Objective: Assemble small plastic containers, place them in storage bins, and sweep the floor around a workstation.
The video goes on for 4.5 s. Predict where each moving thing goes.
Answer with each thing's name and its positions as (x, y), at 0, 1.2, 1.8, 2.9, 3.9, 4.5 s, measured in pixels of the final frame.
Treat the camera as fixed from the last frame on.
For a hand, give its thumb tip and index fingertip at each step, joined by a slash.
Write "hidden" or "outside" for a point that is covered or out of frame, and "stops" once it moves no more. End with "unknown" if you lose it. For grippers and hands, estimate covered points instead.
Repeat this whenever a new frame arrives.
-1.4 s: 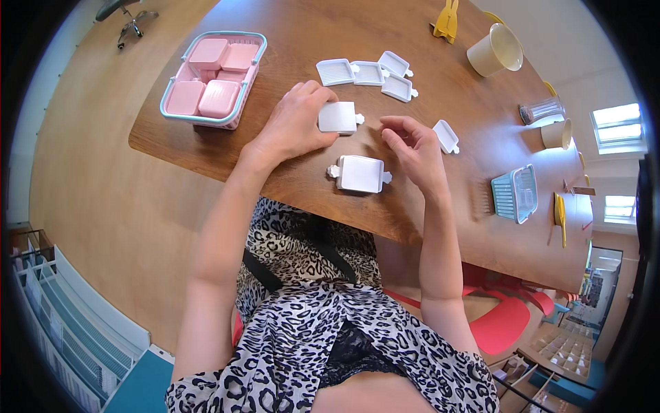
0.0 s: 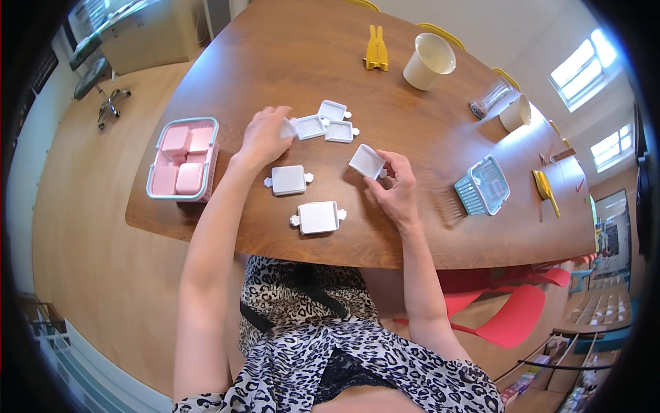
nested pair of white trays: (289, 180) (289, 180) (289, 180) (312, 167) (346, 170) (330, 206)
white plastic tray: (367, 161) (348, 171) (295, 168) hidden hidden hidden
white plastic tray: (287, 128) (342, 174) (291, 172) hidden hidden hidden
left hand: (290, 134)/(286, 108) (339, 189)/(335, 153) (286, 183)/(281, 152) (311, 180)/(306, 140) (288, 186)/(301, 163) (301, 231)/(291, 191)
right hand: (369, 179)/(380, 154) (353, 194)/(364, 156) (308, 186)/(303, 154) (333, 179)/(325, 148) (363, 187)/(360, 154) (351, 219)/(345, 187)

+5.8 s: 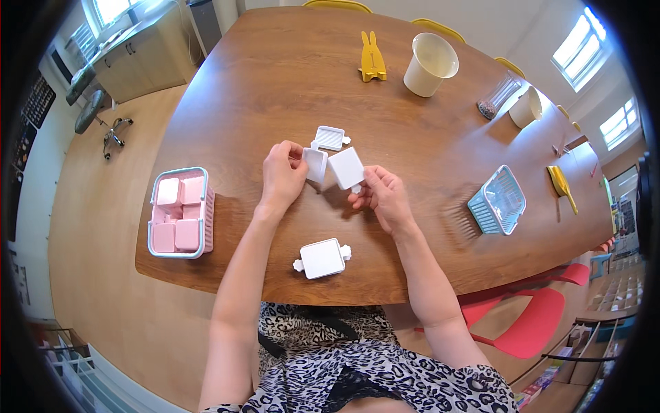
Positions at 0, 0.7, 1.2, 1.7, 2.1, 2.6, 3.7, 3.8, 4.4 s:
stack of white plastic trays: (322, 258) (322, 258) (322, 258) (322, 258) (322, 258) (319, 253) (315, 250) (312, 251) (312, 238)
white plastic tray: (315, 165) (326, 162) (335, 173) (343, 180) (318, 258) hidden hidden hidden hidden
white plastic tray: (346, 168) (352, 164) (339, 172) (347, 177) (319, 255) hidden hidden hidden hidden
white plastic tray: (330, 137) (330, 137) (330, 137) (330, 137) (330, 137) (330, 137) (331, 140) (327, 139) (336, 149)
left hand: (303, 157)/(300, 151) (326, 169)/(321, 146) (337, 174)/(329, 155) (328, 176)/(320, 171) (303, 260)/(293, 252) (305, 261)/(289, 242) (311, 272)/(292, 229) (313, 272)/(294, 230) (315, 261)/(291, 221)
right hand: (368, 169)/(358, 175) (368, 169)/(360, 172) (353, 178)/(352, 176) (371, 169)/(362, 165) (336, 238)/(331, 232) (347, 228)/(345, 215) (332, 156)/(342, 136) (332, 156)/(342, 136) (345, 163)/(351, 154)

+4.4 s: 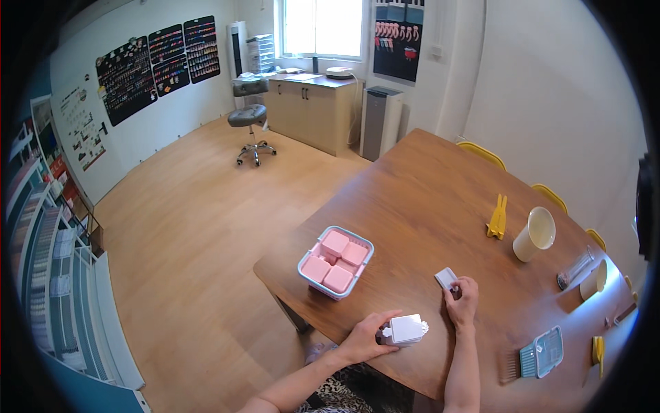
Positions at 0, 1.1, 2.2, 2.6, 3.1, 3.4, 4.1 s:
blue plastic basket: (541, 354) (541, 354) (541, 354) (541, 354) (541, 354) (542, 347) (506, 283)
stack of white plastic trays: (405, 330) (396, 315) (405, 335) (407, 328) (394, 328) stops
left hand: (398, 347)/(399, 312) (392, 332)/(387, 300) (400, 349)/(403, 316) (397, 343)/(406, 308) (384, 341)/(394, 309) stops
right hand: (447, 292)/(455, 286) (434, 297)/(431, 284) (407, 353)/(419, 314) (407, 345)/(421, 303) (478, 349)/(494, 333) (523, 353)/(535, 347) (513, 298)/(505, 300)

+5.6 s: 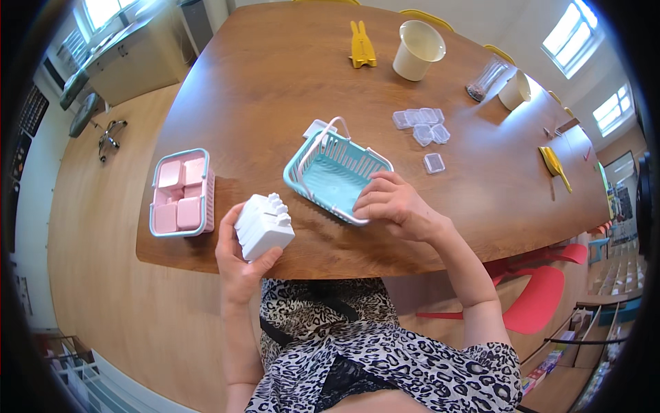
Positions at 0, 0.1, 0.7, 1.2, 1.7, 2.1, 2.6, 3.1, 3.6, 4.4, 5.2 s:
pink basket filled with pink boxes: (183, 193) (183, 193) (183, 193) (183, 193) (183, 193) (183, 193) (183, 193) (183, 193) (183, 193) (188, 209) (124, 317)
blue plastic basket: (337, 176) (336, 174) (326, 173) (326, 173) (315, 188) (307, 192) (307, 192) (307, 192) (319, 188) (289, 172) (125, 211)
stack of white plastic trays: (264, 226) (262, 226) (316, 221) (326, 177) (322, 187) (313, 197) (313, 197) (313, 197) (313, 197) (289, 192) (150, 223)
white plastic tray: (319, 129) (319, 129) (319, 129) (319, 129) (319, 129) (319, 129) (320, 111) (312, 183) hidden hidden hidden
left hand: (285, 250)/(248, 203) (284, 251)/(244, 200) (320, 242)/(301, 168) (311, 210)/(285, 156) (314, 210)/(290, 166) (313, 218)/(302, 177) (312, 219)/(322, 197) (309, 230)/(315, 206) (147, 226)/(139, 218) (176, 223)/(183, 222) (133, 330)/(141, 331)
right hand: (378, 215)/(362, 210) (379, 224)/(356, 215) (341, 240)/(309, 175) (335, 181)/(337, 161) (336, 189)/(332, 187) (326, 134)/(328, 140) (329, 130)/(332, 111) (309, 165)/(328, 171) (386, 186)/(385, 178) (352, 170)/(349, 162) (213, 175)/(213, 166)

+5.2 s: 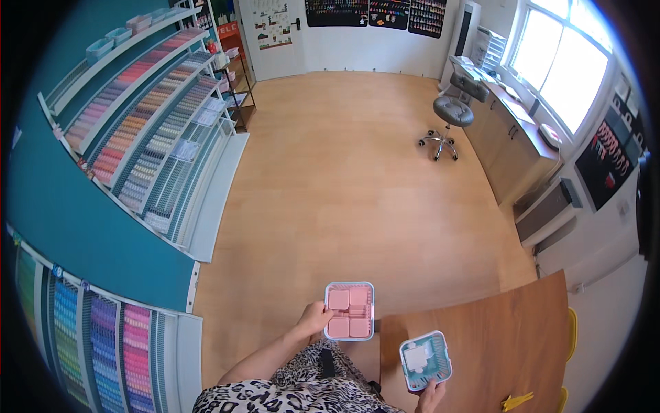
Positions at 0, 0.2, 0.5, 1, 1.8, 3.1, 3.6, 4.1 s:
pink basket filled with pink boxes: (350, 311) (322, 283) (287, 240) (294, 190) (291, 102) (260, 82) stops
blue plastic basket: (425, 361) (394, 317) (358, 249) (342, 168) (320, 82) (283, 68) (282, 67) (274, 71)
stack of white plastic trays: (417, 358) (387, 318) (352, 257) (336, 179) (317, 92) (281, 74) (280, 73) (274, 77)
left hand: (337, 309)/(335, 308) (308, 284)/(304, 286) (274, 237)/(272, 247) (285, 201)/(286, 203) (283, 109)/(285, 113) (256, 85)/(257, 87) (258, 83)/(259, 86) (263, 86)/(263, 89)
right hand: (436, 378)/(440, 367) (415, 338)/(415, 331) (386, 268)/(386, 264) (363, 184)/(362, 186) (334, 92)/(336, 95) (293, 72)/(295, 72) (291, 71)/(292, 70) (283, 71)/(283, 73)

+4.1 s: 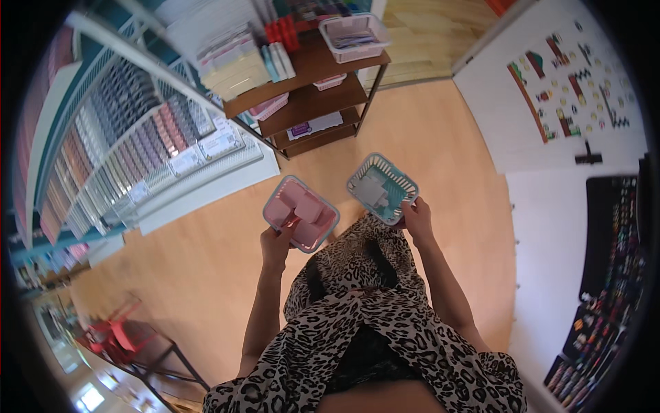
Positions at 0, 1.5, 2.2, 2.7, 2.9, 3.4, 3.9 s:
pink basket filled with pink boxes: (301, 214) (304, 276) (306, 276) (265, 194) (268, 145) (298, 86) (289, 98)
blue plastic basket: (383, 189) (326, 132) (318, 135) stops
mostly empty pink basket: (268, 106) (268, 106) (289, 148) (405, 245) (410, 239) (426, 218) (415, 219)
stack of white plastic trays: (371, 190) (333, 132) stops
left hand: (290, 226)/(294, 222) (309, 291)/(315, 290) (310, 291)/(314, 289) (271, 208)/(274, 211) (270, 151)/(269, 155) (290, 84)/(284, 85) (287, 104)/(282, 115)
right hand: (406, 202)/(406, 197) (336, 123)/(343, 107) (306, 156)/(301, 149) (418, 242)/(419, 242) (424, 238)/(425, 240) (434, 229)/(434, 230) (426, 222)/(426, 223)

